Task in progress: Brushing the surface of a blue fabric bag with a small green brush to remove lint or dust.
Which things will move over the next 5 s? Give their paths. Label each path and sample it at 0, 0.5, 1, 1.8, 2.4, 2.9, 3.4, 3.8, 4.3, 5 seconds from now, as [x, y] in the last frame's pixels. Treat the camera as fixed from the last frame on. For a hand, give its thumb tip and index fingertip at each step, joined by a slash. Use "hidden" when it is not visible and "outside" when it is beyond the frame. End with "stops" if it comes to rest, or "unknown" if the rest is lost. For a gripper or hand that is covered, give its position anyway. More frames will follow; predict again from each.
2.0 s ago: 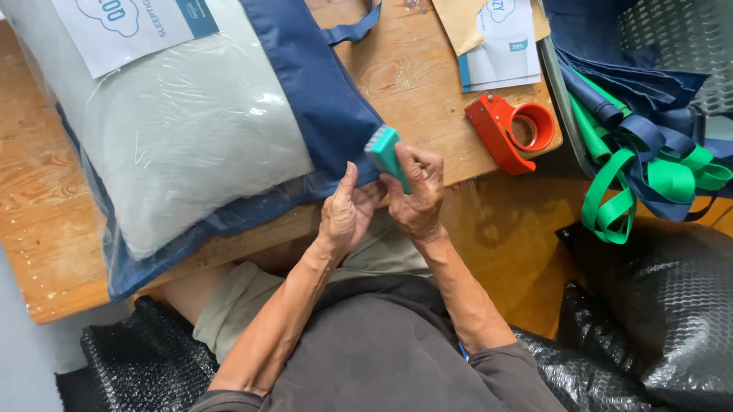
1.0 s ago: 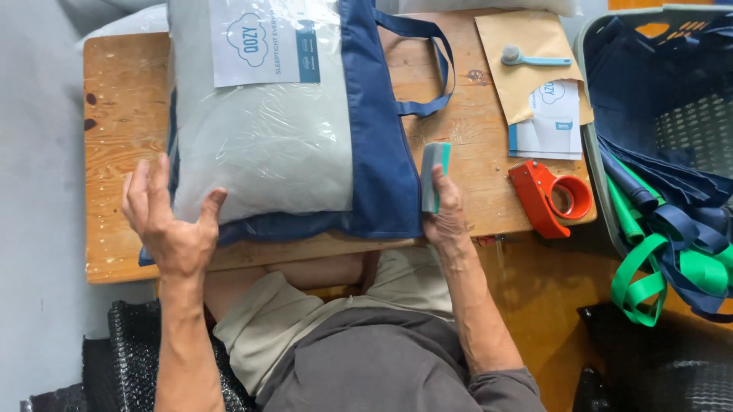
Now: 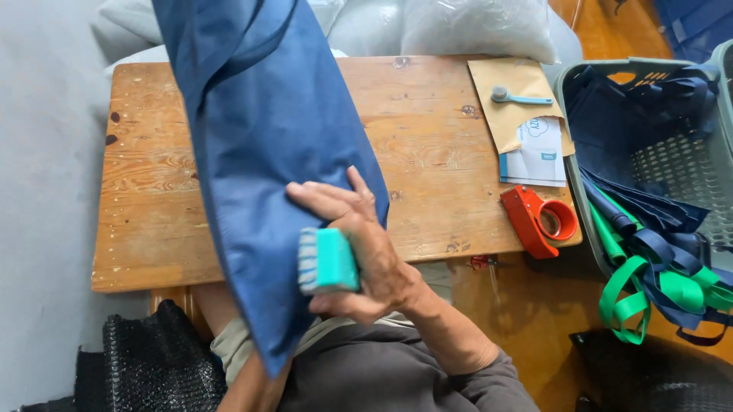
blue fabric bag with pillow: [269, 137] [228, 154] [227, 167] [277, 146] [275, 155] [280, 153] [281, 152] [273, 158] [272, 158] [278, 157]
small green scrub brush: [329, 261] [258, 282] [349, 263] [489, 130] [447, 178] [466, 156] [471, 84] [254, 10] [384, 33] [438, 35]
left hand: [314, 255]/[347, 244] [390, 323]/[402, 316] [200, 234]/[103, 201] [385, 243]/[380, 217] [281, 182]/[223, 140] [291, 174]/[235, 131] [342, 151]/[302, 89] [351, 182]/[305, 126] [349, 185]/[302, 128] [343, 177]/[297, 121]
right hand: [311, 306]/[311, 228] [257, 304]/[274, 267] [332, 290]/[340, 236] [455, 135]/[487, 132] [414, 191]/[431, 189] [429, 160]/[450, 168] [474, 65]/[486, 74] [260, 35]/outside [395, 48]/[386, 41] [426, 44]/[435, 29]

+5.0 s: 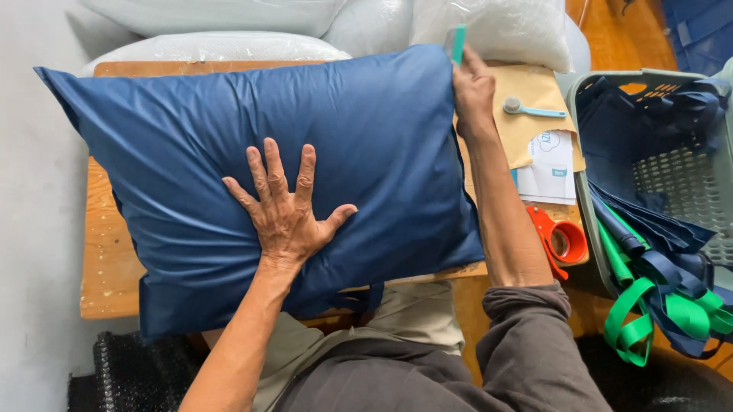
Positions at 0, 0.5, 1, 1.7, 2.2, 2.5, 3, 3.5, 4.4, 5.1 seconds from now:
blue fabric bag with pillow: [286, 183] [281, 180] [279, 184] [277, 184] [279, 186] [283, 184] [283, 183] [274, 184] [269, 190] [282, 177]
small green scrub brush: [457, 48] [384, 45] [382, 61] [442, 48] [409, 70] [433, 87] [438, 64] [413, 80] [472, 107] [456, 69]
left hand: [357, 206]/[309, 146] [360, 208]/[311, 152] [359, 210]/[312, 151] [357, 202]/[307, 142] [358, 199]/[291, 139] [357, 189]/[291, 128] [354, 186]/[286, 127] [352, 192]/[250, 136] [353, 189]/[272, 128] [343, 182]/[273, 116]
right hand: [445, 58]/[453, 40] [376, 63]/[396, 17] [377, 84]/[381, 48] [437, 58]/[465, 22] [398, 94]/[413, 57] [428, 95]/[438, 86] [425, 75]/[465, 46] [405, 95]/[427, 66] [466, 110]/[485, 107] [447, 78]/[470, 64]

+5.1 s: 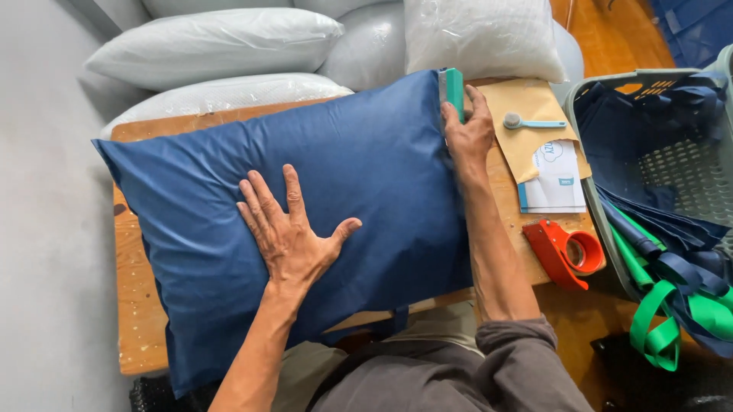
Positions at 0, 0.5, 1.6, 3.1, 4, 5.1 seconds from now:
blue fabric bag with pillow: [300, 223] [296, 216] [316, 201] [320, 198] [326, 202] [322, 205]
small green scrub brush: [451, 96] [342, 145] [382, 149] [426, 151] [354, 184] [357, 209]
left hand: [357, 221]/[286, 168] [307, 221]/[252, 152] [307, 206]/[256, 141] [301, 205]/[254, 144] [320, 242]/[270, 170] [318, 260]/[262, 171]
right hand: [444, 106]/[465, 90] [339, 168]/[342, 135] [373, 171]/[376, 136] [419, 168]/[434, 138] [348, 213]/[358, 176] [351, 235]/[360, 202]

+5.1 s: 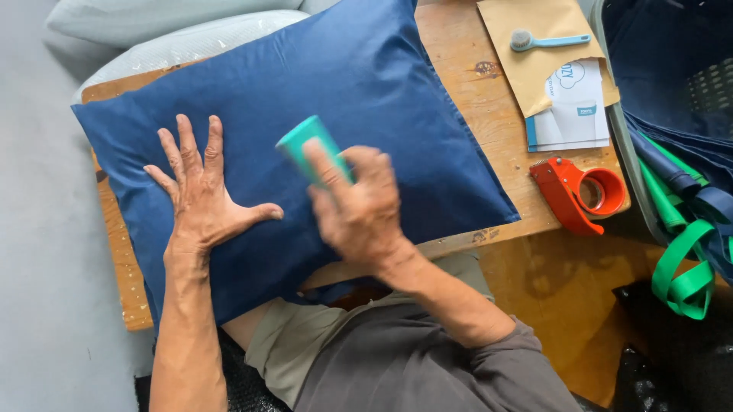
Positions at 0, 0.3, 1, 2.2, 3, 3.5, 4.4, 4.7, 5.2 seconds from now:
small green scrub brush: [315, 154] [312, 167] [440, 116] [411, 61] [279, 193] [412, 121] [434, 103] [457, 99] [281, 210]
left hand: [287, 215]/[213, 119] [288, 219]/[210, 120] [288, 223]/[217, 124] [288, 222]/[215, 123] [283, 228]/[214, 119] [282, 228]/[212, 119] [284, 228]/[215, 120] [280, 227]/[208, 119] [285, 251]/[234, 162]
right hand: [315, 185]/[313, 146] [324, 187]/[302, 161] [436, 131]/[448, 100] [409, 76]/[424, 46] [291, 217]/[262, 189] [403, 141]/[415, 105] [436, 113]/[441, 83] [452, 111]/[481, 73] [291, 229]/[295, 190]

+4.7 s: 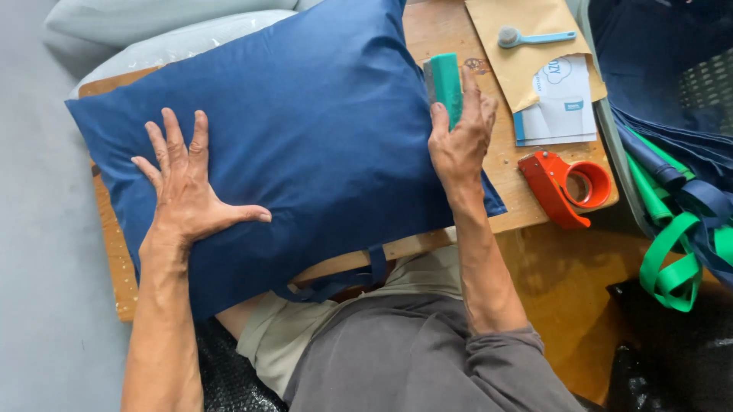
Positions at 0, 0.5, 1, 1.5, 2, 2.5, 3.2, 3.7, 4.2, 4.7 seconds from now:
blue fabric bag with pillow: [269, 149] [267, 152] [264, 153] [266, 153] [264, 155] [261, 157] [268, 155] [264, 157] [256, 156] [267, 155]
small green scrub brush: [443, 92] [270, 201] [434, 134] [434, 124] [379, 174] [364, 177] [461, 147] [273, 246] [453, 160] [443, 157]
left hand: [271, 218]/[198, 112] [276, 243]/[224, 154] [282, 248]/[229, 157] [281, 251]/[228, 159] [280, 250]/[227, 155] [274, 247]/[226, 155] [278, 254]/[227, 158] [274, 247]/[223, 155] [271, 252]/[225, 155] [275, 256]/[230, 157]
right hand: [439, 104]/[467, 66] [281, 220]/[284, 180] [425, 147]/[445, 121] [432, 129]/[431, 127] [366, 197]/[397, 165] [365, 194]/[382, 164] [455, 159]/[473, 142] [290, 258]/[286, 235] [444, 170]/[466, 156] [439, 162]/[438, 155]

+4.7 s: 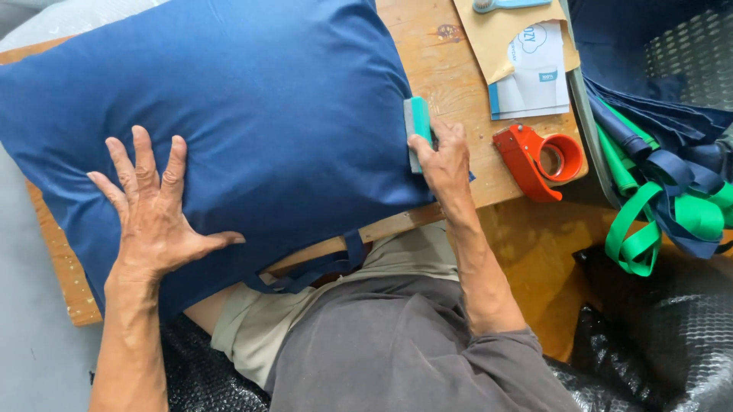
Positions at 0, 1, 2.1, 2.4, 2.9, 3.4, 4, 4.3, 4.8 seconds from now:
small green scrub brush: [418, 133] [320, 193] [454, 143] [405, 177] [251, 230] [382, 182] [449, 152] [426, 163] [478, 168]
left hand: [243, 246]/[180, 138] [255, 230]/[175, 172] [260, 233]/[164, 190] [293, 276]/[292, 271] [272, 248]/[276, 253] [270, 252]/[270, 268] [266, 256]/[268, 271] [268, 257]/[275, 268] [262, 278]/[274, 288]
right hand: [413, 138]/[413, 130] [331, 201]/[336, 185] [442, 154]/[476, 121] [389, 194]/[428, 158] [255, 247]/[238, 221] [366, 191]/[397, 159] [439, 155]/[478, 123] [412, 172]/[451, 127] [466, 183]/[519, 138]

